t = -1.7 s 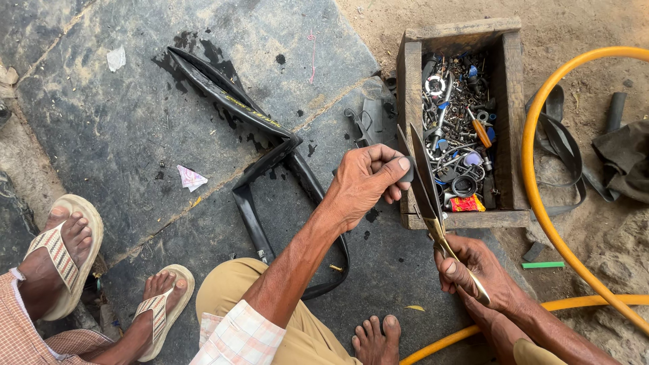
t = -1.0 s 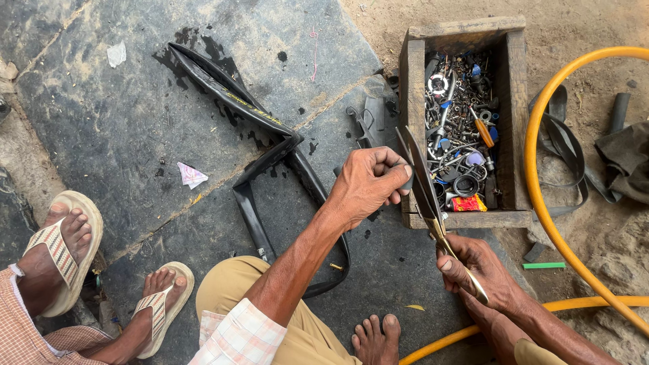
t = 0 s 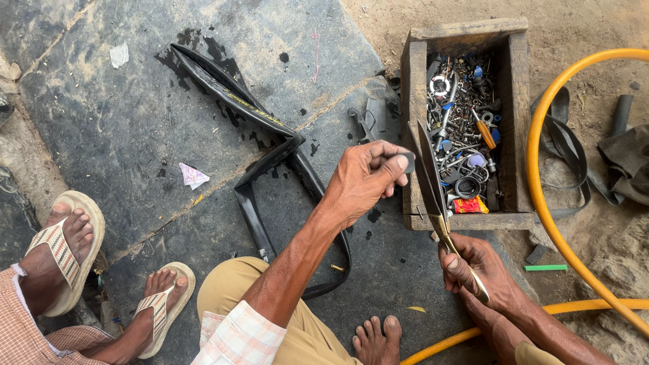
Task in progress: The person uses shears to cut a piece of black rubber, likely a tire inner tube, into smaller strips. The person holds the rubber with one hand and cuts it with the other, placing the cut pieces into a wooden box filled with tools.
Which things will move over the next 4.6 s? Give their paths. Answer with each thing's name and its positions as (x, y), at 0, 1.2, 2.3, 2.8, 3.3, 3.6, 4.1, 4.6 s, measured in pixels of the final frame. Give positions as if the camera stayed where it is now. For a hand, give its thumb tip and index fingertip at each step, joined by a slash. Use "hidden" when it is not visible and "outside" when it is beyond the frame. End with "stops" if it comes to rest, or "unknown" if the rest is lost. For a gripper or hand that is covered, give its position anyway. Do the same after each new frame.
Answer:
brass-handled shears: (439, 221) (444, 216) (459, 205) (469, 203) (474, 201) (509, 199) (544, 185) (617, 183)
small rounded rubber patch: (406, 161) (402, 157) hidden (355, 161) stops
large grey-black inner tube scrap: (373, 120) (373, 120) (373, 120) (373, 120) (373, 120) (432, 141) (497, 221) (531, 216)
left hand: (405, 161)/(409, 158) (405, 158)/(401, 161) (345, 125)/(338, 139) (324, 130)/(319, 136) (385, 165)/(377, 152) (415, 140)/(406, 139) (482, 232)/(516, 213) (491, 232)/(499, 227)
right hand: (448, 259)/(448, 272) (448, 248)/(451, 266) (464, 236)/(464, 257) (472, 231)/(472, 255) (473, 228)/(473, 252) (484, 239)/(479, 232) (493, 223)/(501, 218) (560, 206)/(554, 206)

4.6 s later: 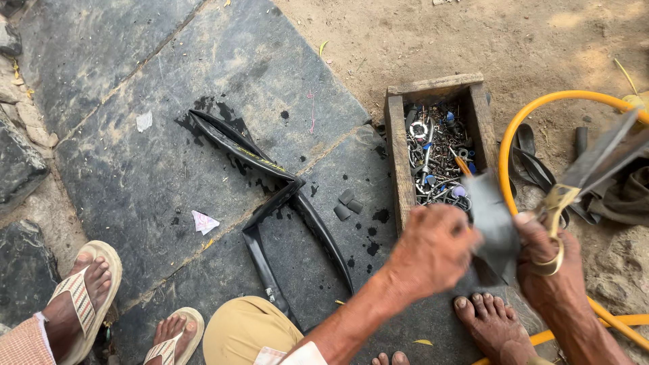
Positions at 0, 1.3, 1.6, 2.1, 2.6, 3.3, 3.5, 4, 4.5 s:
brass-handled shears: (561, 197) (445, 232) (444, 235) (443, 235) (442, 238) (438, 240) (439, 239) (436, 241) (445, 233)
large grey-black inner tube scrap: (491, 228) (408, 170) (403, 174) (402, 178) (395, 177) (393, 180) (408, 181) (413, 179) (413, 169)
left hand: (464, 248)/(469, 242) (404, 186)/(410, 183) (406, 183)/(412, 181) (405, 186)/(410, 187) (399, 173)/(395, 177) (392, 173)/(391, 177) (399, 179)/(399, 183) (375, 164)/(365, 169) (401, 182)/(408, 183)
right hand: (522, 221)/(519, 224) (442, 267)/(449, 274) (450, 264)/(455, 279) (451, 268)/(456, 284) (448, 272)/(458, 286) (445, 276)/(451, 285) (447, 272)/(454, 283) (445, 273)/(453, 287) (450, 262)/(457, 279)

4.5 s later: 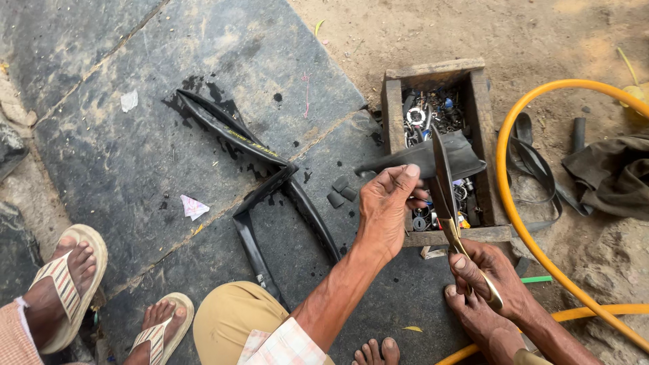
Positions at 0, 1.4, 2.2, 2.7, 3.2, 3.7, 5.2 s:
brass-handled shears: (449, 227) (438, 237) stops
large grey-black inner tube scrap: (431, 159) (432, 177) stops
small squarish rubber patch: hidden (395, 156) (394, 156) (397, 164) (402, 174) (389, 161) (395, 164)
left hand: (410, 173)/(416, 174) (386, 154)/(388, 159) (394, 163)/(394, 163) (395, 162)/(397, 165) (401, 170)/(400, 174) (388, 155)/(389, 159) (393, 160)/(395, 164)
right hand: (453, 257)/(458, 274) (444, 271)/(452, 284) (444, 271)/(450, 286) (438, 273)/(451, 288) (441, 267)/(446, 284) (440, 275)/(452, 287) (440, 276)/(451, 289)

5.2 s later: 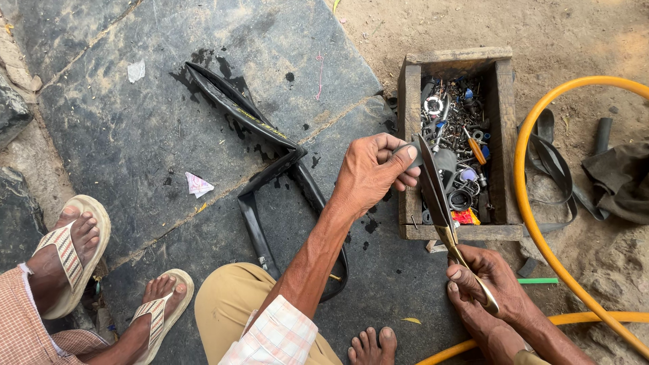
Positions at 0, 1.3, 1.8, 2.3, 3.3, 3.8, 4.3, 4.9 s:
brass-handled shears: (445, 233) (444, 233) (450, 226) (443, 229) (444, 230) (454, 221) (453, 227) (449, 230)
small squarish rubber patch: (411, 154) (416, 172) (413, 161) (420, 161) (422, 164) (427, 160) (428, 173) (427, 179)
left hand: (410, 150)/(411, 154) (414, 164)/(414, 170) (412, 159)/(415, 160) (416, 156)/(418, 159) (419, 159)/(419, 164) (423, 162)/(419, 168) (425, 169)/(429, 169) (425, 170)/(424, 176)
right hand: (448, 271)/(456, 284) (446, 266)/(455, 284) (459, 260)/(461, 278) (449, 266)/(452, 277) (444, 263)/(452, 278) (459, 253)/(461, 271) (462, 263)/(462, 278) (455, 267)/(458, 279)

